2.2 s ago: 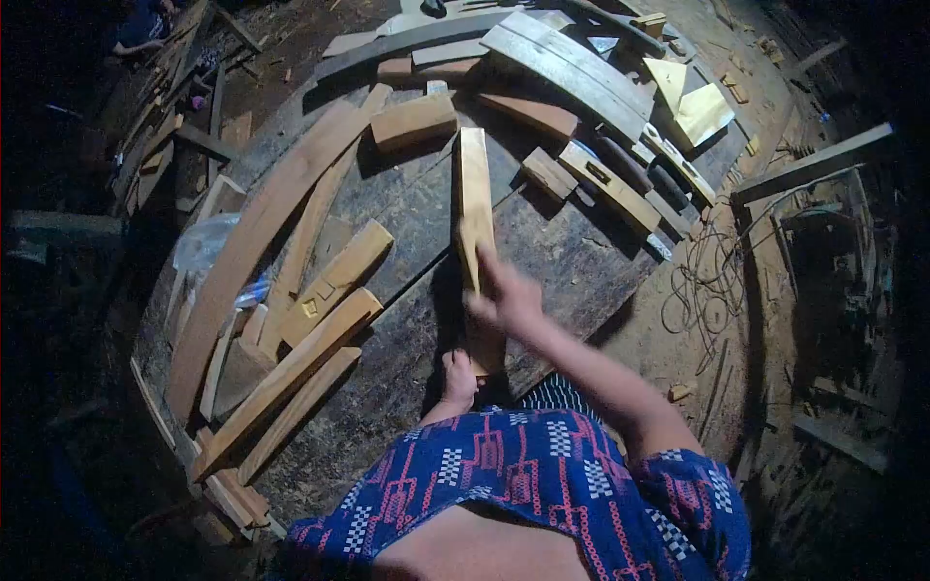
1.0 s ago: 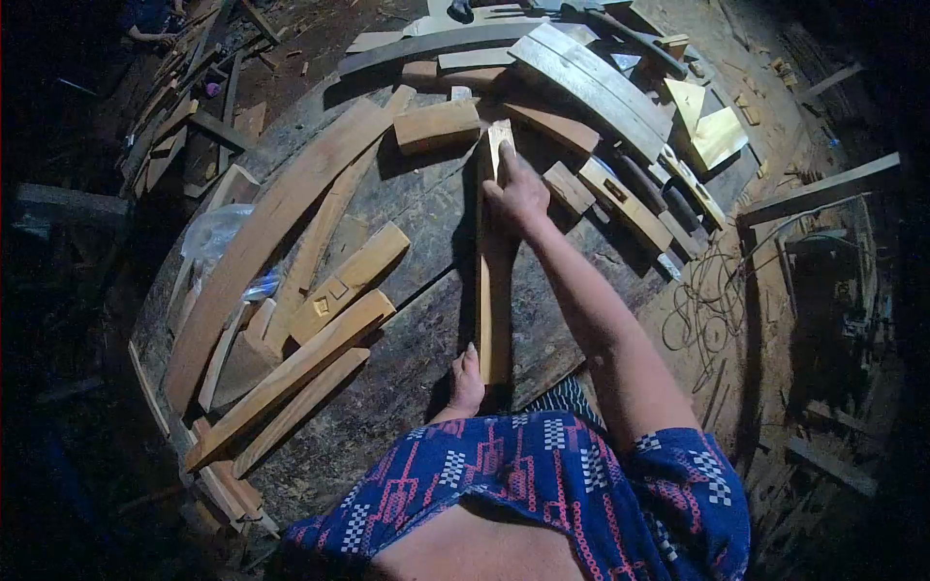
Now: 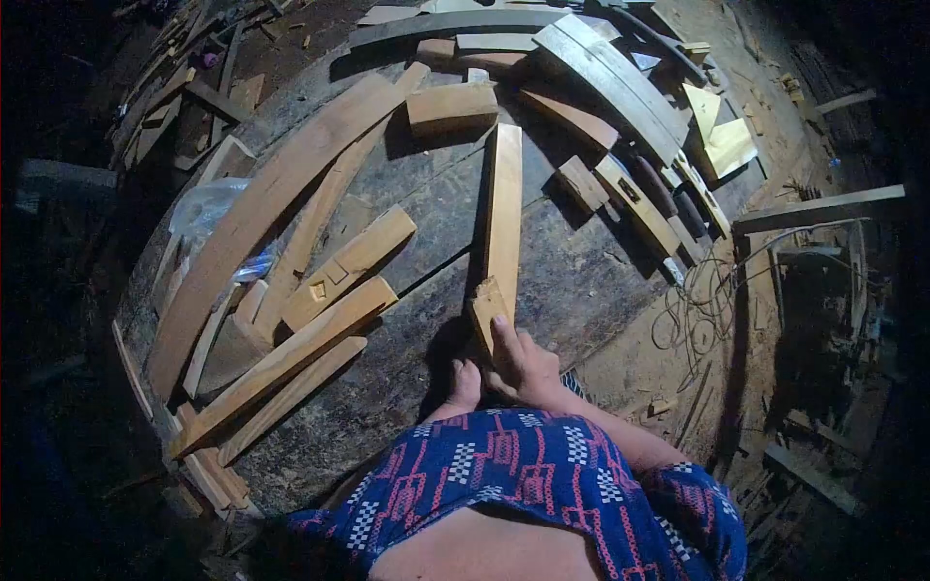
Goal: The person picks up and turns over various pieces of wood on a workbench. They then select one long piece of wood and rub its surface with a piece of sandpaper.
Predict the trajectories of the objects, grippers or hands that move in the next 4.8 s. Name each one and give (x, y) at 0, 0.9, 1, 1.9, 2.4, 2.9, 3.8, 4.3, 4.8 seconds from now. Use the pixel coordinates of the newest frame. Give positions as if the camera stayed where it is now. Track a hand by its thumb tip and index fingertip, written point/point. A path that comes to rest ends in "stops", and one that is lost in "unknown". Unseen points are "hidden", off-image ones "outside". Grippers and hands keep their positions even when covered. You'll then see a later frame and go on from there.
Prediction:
short straight wooden plank: (503, 244) (470, 248) (457, 244) (437, 281) (416, 324) (406, 334) (390, 350) (370, 356) (390, 360)
yellowish wooden sanding block: (490, 320) (567, 268) (566, 271) (506, 250) (464, 292) (365, 393) (394, 345) (390, 374) (425, 354)
left hand: (470, 339)/(485, 349) (442, 345)/(440, 333) (426, 345)/(421, 327) (390, 384)/(364, 363) (347, 389)/(331, 390) (346, 392)/(334, 394) (345, 391)/(334, 393) (345, 397)/(333, 398) (343, 415)/(337, 412)
right hand: (494, 368)/(501, 312) (569, 305)/(571, 260) (570, 308)/(573, 263) (552, 261)/(518, 241) (497, 290)/(464, 292) (406, 374)/(371, 389) (435, 337)/(404, 339) (432, 358)/(395, 371) (461, 348)/(424, 360)

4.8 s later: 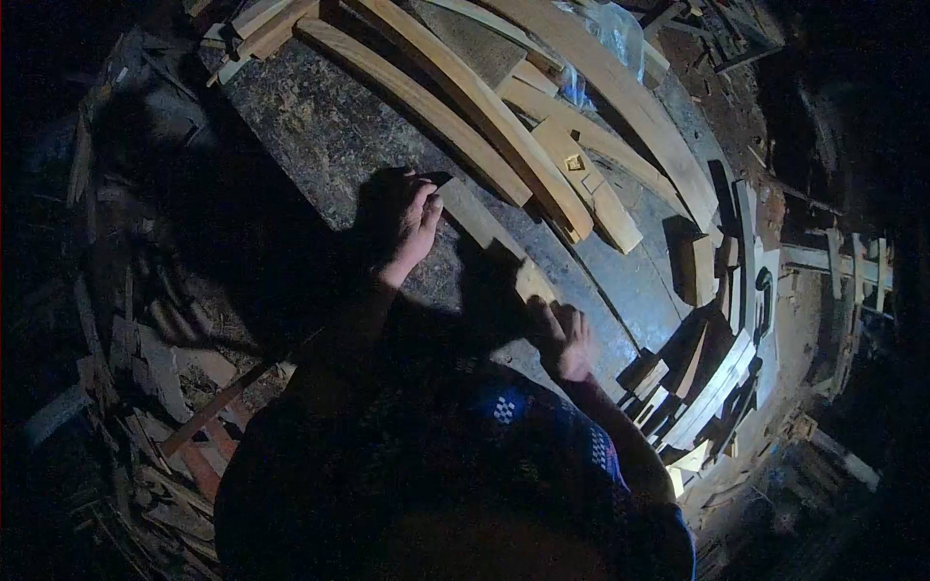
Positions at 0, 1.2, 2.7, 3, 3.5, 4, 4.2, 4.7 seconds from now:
short straight wooden plank: (501, 244) (517, 278) (495, 240) stops
yellowish wooden sanding block: (539, 293) (600, 314) (621, 420) stops
reddish-brown wooden wedge: (692, 363) (692, 363) (692, 363) (692, 363) (696, 359) (699, 330) stops
dark piece of sandpaper: hidden hidden hidden hidden hidden hidden (634, 462) (632, 443)
wooden block with square notches: (589, 184) (589, 184) (603, 207) (592, 221) (589, 223) (587, 217) (594, 225) (595, 219)
left hand: (442, 199)/(436, 187) (462, 226)/(460, 204) (589, 263)/(635, 208) (576, 271)/(624, 229) (563, 265)/(622, 223) (558, 256)/(616, 211) (564, 262)/(620, 215) (474, 334)/(497, 303)
right hand: (542, 325)/(535, 294) (587, 346)/(602, 320) (577, 415)/(593, 402) (629, 433)/(651, 430) (671, 375)/(698, 390) (637, 460)/(662, 466) (621, 466)/(640, 471) (616, 453)/(632, 445)

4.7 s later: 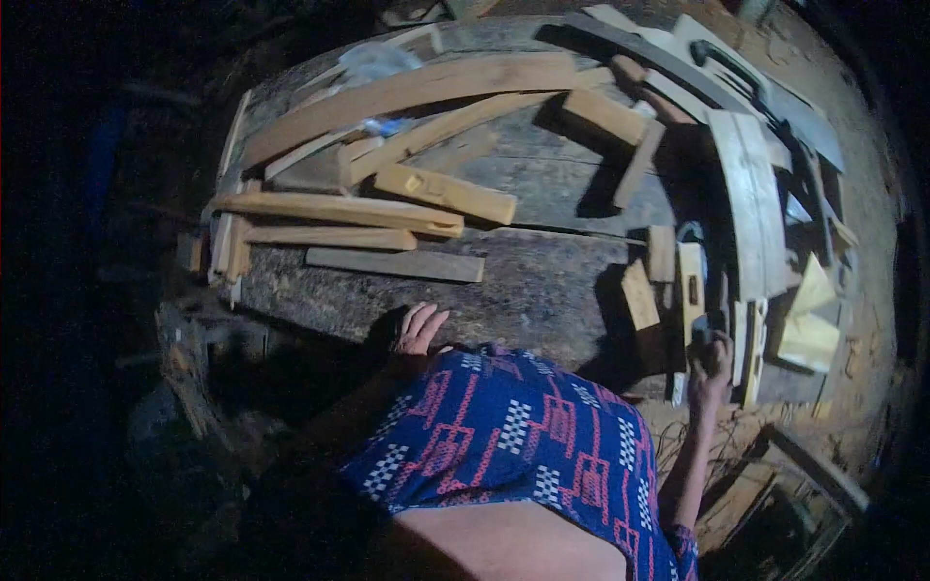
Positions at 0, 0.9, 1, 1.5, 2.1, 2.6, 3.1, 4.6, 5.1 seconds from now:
dark piece of sandpaper: (703, 334) (609, 360) stops
long curved light wooden slat: (448, 123) (448, 123) (448, 123) (448, 123) (448, 123) (469, 104) (478, 100) (505, 122) (574, 1)
left hand: (449, 346)/(444, 312) (374, 311)/(354, 294) (373, 313)/(353, 296) (371, 315)/(352, 298) (362, 191)/(356, 170) (443, 148)/(433, 122) (447, 141)/(431, 121) (461, 169)/(455, 142) (521, 93)/(504, 67)
right hand: (692, 357)/(705, 336) (606, 390)/(603, 355) (611, 391)/(604, 359) (607, 399)/(606, 365) (607, 390)/(610, 356) stops

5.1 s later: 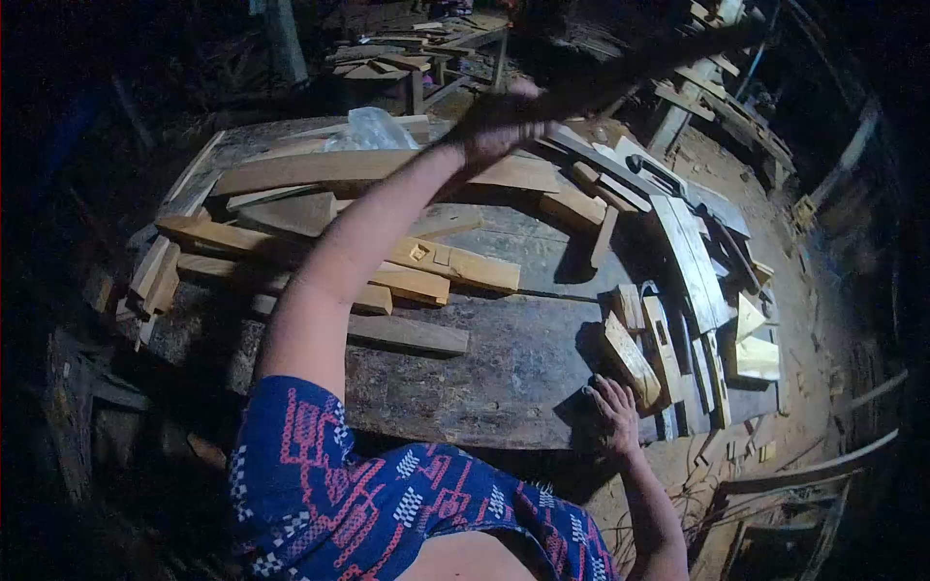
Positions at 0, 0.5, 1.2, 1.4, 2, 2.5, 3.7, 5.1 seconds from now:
dark piece of sandpaper: (596, 392) (598, 393) (655, 366) (642, 356) (530, 329) (656, 331) (402, 311) (540, 314)
long curved light wooden slat: (559, 102) (431, 57) (442, 261) (439, 273) (413, 323) (413, 331) (409, 319) (447, 313)
left hand: (552, 129)/(538, 116) outside (429, 259)/(436, 241) (389, 297)/(405, 250) (221, 323)/(250, 290) (230, 330)/(257, 298) (243, 314)/(266, 276) (266, 314)/(281, 304)
right hand: (588, 425)/(593, 388) (595, 424)/(599, 390) (628, 391)/(648, 370) (617, 385)/(640, 355) (508, 374)/(508, 339) (635, 342)/(640, 330) (417, 356)/(401, 322) (540, 357)/(535, 321)

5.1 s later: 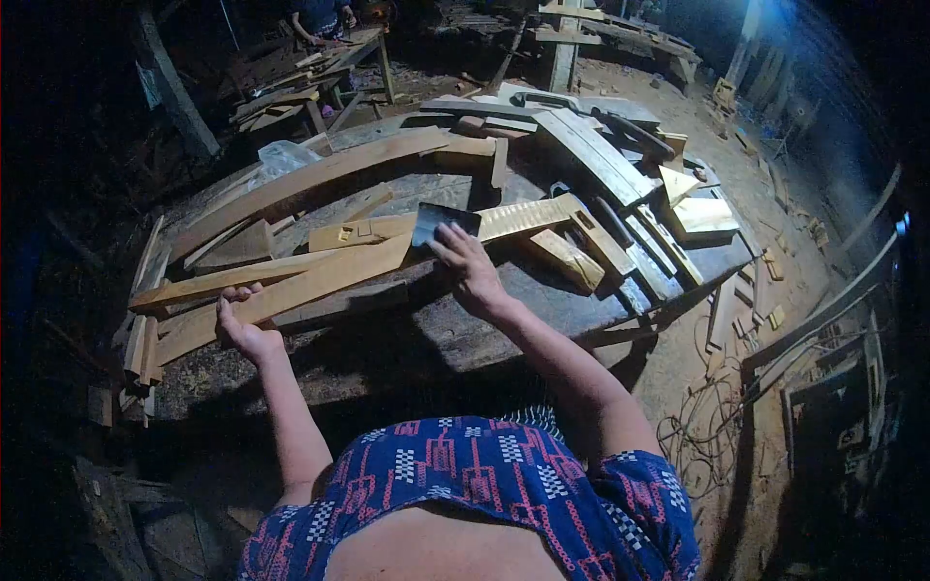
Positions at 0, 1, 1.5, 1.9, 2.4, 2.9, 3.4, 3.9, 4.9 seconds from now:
dark piece of sandpaper: (445, 228) (563, 191) (369, 248) (562, 195) (373, 233) (516, 197) (550, 189) (357, 243) (424, 213)
long curved light wooden slat: (371, 260) (348, 269) (363, 262) (339, 272) (342, 267) (340, 268) (345, 268) (344, 273) (323, 276)
left hand: (224, 301)/(234, 292) (232, 302)/(242, 299) (228, 305)/(239, 297) (225, 302)/(237, 293) (226, 302)/(238, 293) (226, 297)/(238, 289) (228, 299)/(238, 292) (232, 303)/(242, 295) (163, 362)/(167, 321)
right hand: (463, 267)/(443, 235) (544, 206)/(550, 201) (405, 276)/(372, 257) (550, 214)/(550, 201) (403, 268)/(378, 246) (503, 226)/(501, 209) (541, 212)/(543, 199) (386, 276)/(363, 251) (429, 249)/(418, 229)

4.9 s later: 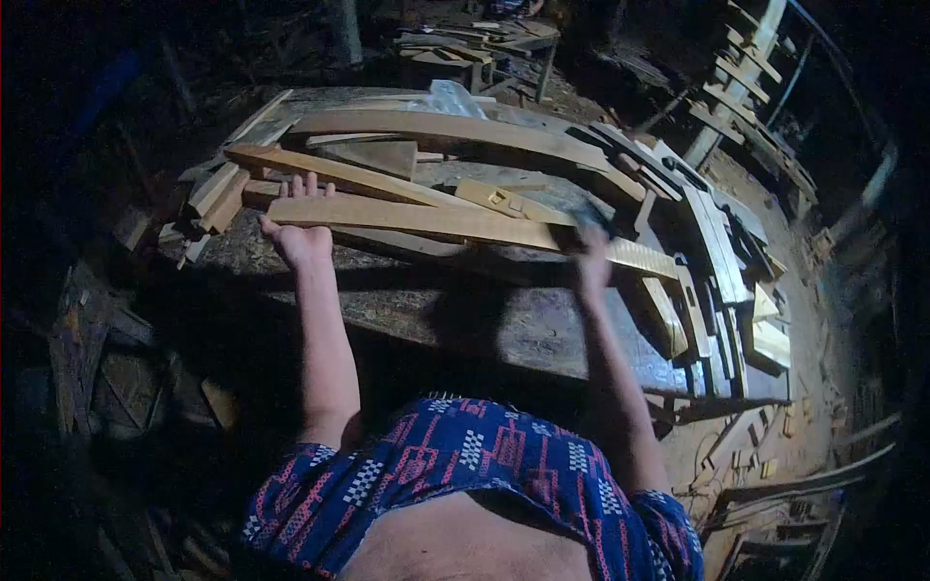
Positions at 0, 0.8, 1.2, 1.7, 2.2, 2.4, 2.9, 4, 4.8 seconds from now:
dark piece of sandpaper: (587, 221) (680, 261) (727, 276) (718, 289) (455, 212) (350, 207) (668, 270) (656, 264) (708, 283)
long curved light wooden slat: (477, 225) (492, 234) (546, 225) (542, 241) (523, 246) (520, 245) (524, 254) (549, 251) (557, 251)
left hand: (258, 215)/(285, 179) (256, 214)/(286, 197) (306, 183)/(339, 173) (324, 208)/(364, 190) (334, 227)/(364, 196) (325, 235)/(355, 198) (333, 227)/(359, 196) (334, 221)/(369, 195) (329, 214)/(381, 196)
right hand: (575, 253)/(574, 231) (661, 270)/(668, 258) (717, 286)/(713, 281) (710, 297)/(711, 287) (456, 255)/(443, 225) (343, 255)/(328, 226) (636, 271)/(632, 259) (628, 283)/(625, 269) (701, 293)/(706, 290)

